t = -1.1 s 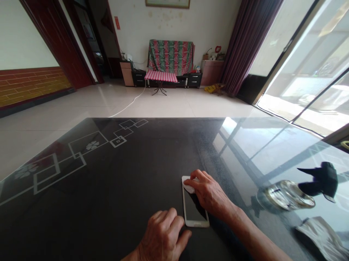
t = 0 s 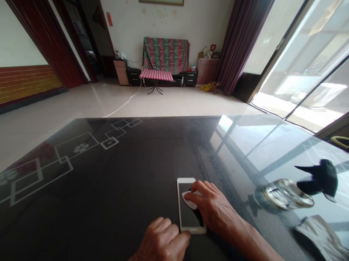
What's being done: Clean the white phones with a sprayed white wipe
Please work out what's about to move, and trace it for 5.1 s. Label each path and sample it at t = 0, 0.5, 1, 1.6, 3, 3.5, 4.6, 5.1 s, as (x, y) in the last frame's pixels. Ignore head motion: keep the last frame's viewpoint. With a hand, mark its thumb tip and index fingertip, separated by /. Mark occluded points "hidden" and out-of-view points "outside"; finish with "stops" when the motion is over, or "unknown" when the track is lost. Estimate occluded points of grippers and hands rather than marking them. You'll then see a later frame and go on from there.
white smartphone: (191, 205) (190, 205) (191, 205) (190, 205) (190, 205) (190, 205) (186, 204) (184, 195)
small white wipe: (190, 200) (181, 184) (185, 190) (191, 201) (199, 189) (202, 198) (202, 214) (194, 196)
left hand: (182, 231)/(186, 239) (183, 229)/(186, 238) (183, 231)/(187, 237) (183, 232)/(186, 240) (185, 235)/(186, 241) (184, 237)/(186, 242) (184, 232)/(186, 239) (181, 220)/(185, 227)
right hand: (196, 200)/(183, 200) (187, 183)/(177, 184) (190, 187)/(179, 188) (197, 202)/(184, 201) (205, 189)/(192, 185) (209, 199)/(195, 194) (209, 215)/(193, 210) (201, 198)/(187, 195)

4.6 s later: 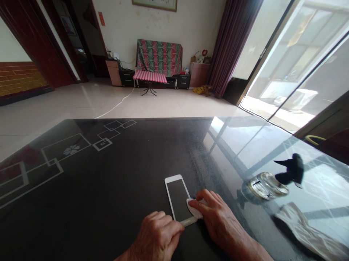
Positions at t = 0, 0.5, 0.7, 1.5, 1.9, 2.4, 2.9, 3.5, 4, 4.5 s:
white smartphone: (180, 200) (178, 192) (179, 192) (181, 192) stops
small white wipe: (195, 208) (187, 193) (190, 200) (188, 182) (188, 179) (196, 210) (184, 209) (191, 209) (184, 205) (185, 211)
left hand: (179, 226)/(181, 233) (175, 215)/(179, 221) (176, 215)/(179, 222) (175, 215)/(178, 221) (176, 215)/(179, 220) (176, 215)/(179, 220) (175, 214)/(179, 222) (174, 215)/(179, 220) (175, 214)/(178, 220) (172, 214)/(174, 217)
right hand: (201, 209)/(187, 206) (194, 194)/(181, 191) (197, 200)/(184, 198) (194, 181)/(182, 180) (194, 179)/(183, 178) (201, 211)/(189, 208) (187, 212)/(180, 214) (195, 211)/(186, 213) (187, 207)/(178, 208) (189, 210)/(178, 212)

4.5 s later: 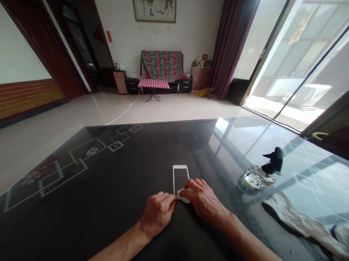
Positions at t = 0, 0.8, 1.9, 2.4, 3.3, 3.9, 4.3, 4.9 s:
small white wipe: (184, 196) (177, 191) (177, 174) (177, 168) (188, 184) (189, 186) (187, 169) (189, 192)
right hand: (187, 195)/(179, 197) (178, 191)/(173, 192) (181, 172)/(174, 174) (181, 166)/(174, 168) (193, 185)/(182, 183) (193, 186)/(183, 186) (191, 168)/(182, 168) (192, 194)/(184, 194)

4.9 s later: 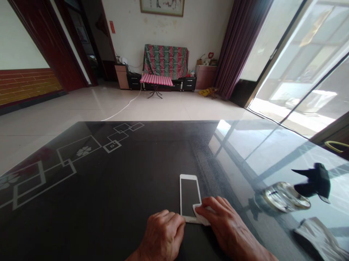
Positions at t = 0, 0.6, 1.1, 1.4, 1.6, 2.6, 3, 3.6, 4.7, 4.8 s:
small white wipe: (201, 214) (187, 207) (186, 182) (190, 212) (191, 221) (195, 180) (188, 178) (194, 195) (193, 211) (191, 203)
right hand: (205, 217)/(194, 215) (189, 209)/(182, 210) (190, 183)/(181, 183) (194, 214)/(186, 217) (196, 222)/(188, 226) (201, 180)/(190, 177) (194, 178)/(183, 176) (201, 195)/(189, 195) (197, 213)/(188, 215) (194, 203)/(185, 206)

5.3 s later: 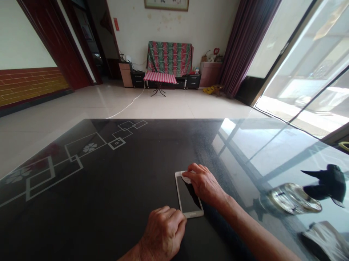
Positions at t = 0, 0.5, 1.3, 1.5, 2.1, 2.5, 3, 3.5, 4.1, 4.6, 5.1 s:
small white wipe: (187, 178) (197, 215) (188, 207) (186, 197) (186, 188) (186, 187) (185, 190) (184, 183) (188, 201) (182, 177) (184, 195)
right hand: (191, 177)/(182, 178) (199, 214)/(190, 216) (192, 205)/(185, 208) (189, 198)/(182, 199) (189, 188)/(181, 187) (191, 188)/(182, 185) (186, 186)/(184, 192) (187, 182)/(185, 187) (191, 199)/(185, 203) (185, 176)/(179, 178) (187, 193)/(185, 198)

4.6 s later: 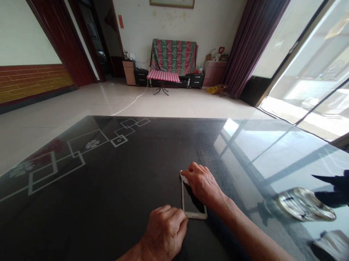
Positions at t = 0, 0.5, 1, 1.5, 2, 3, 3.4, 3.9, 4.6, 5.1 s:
small white wipe: (185, 177) (187, 195) (186, 174) (198, 173) (201, 192) (193, 220) (201, 217) (192, 219) (203, 203) (199, 179)
right hand: (187, 176)/(182, 177) (190, 194)/(187, 198) (189, 173)/(186, 176) (201, 172)/(196, 174) (206, 192)/(198, 192) (197, 217)/(191, 220) (205, 219)/(196, 220) (193, 216)/(189, 217) (206, 200)/(200, 204) (203, 178)/(195, 180)

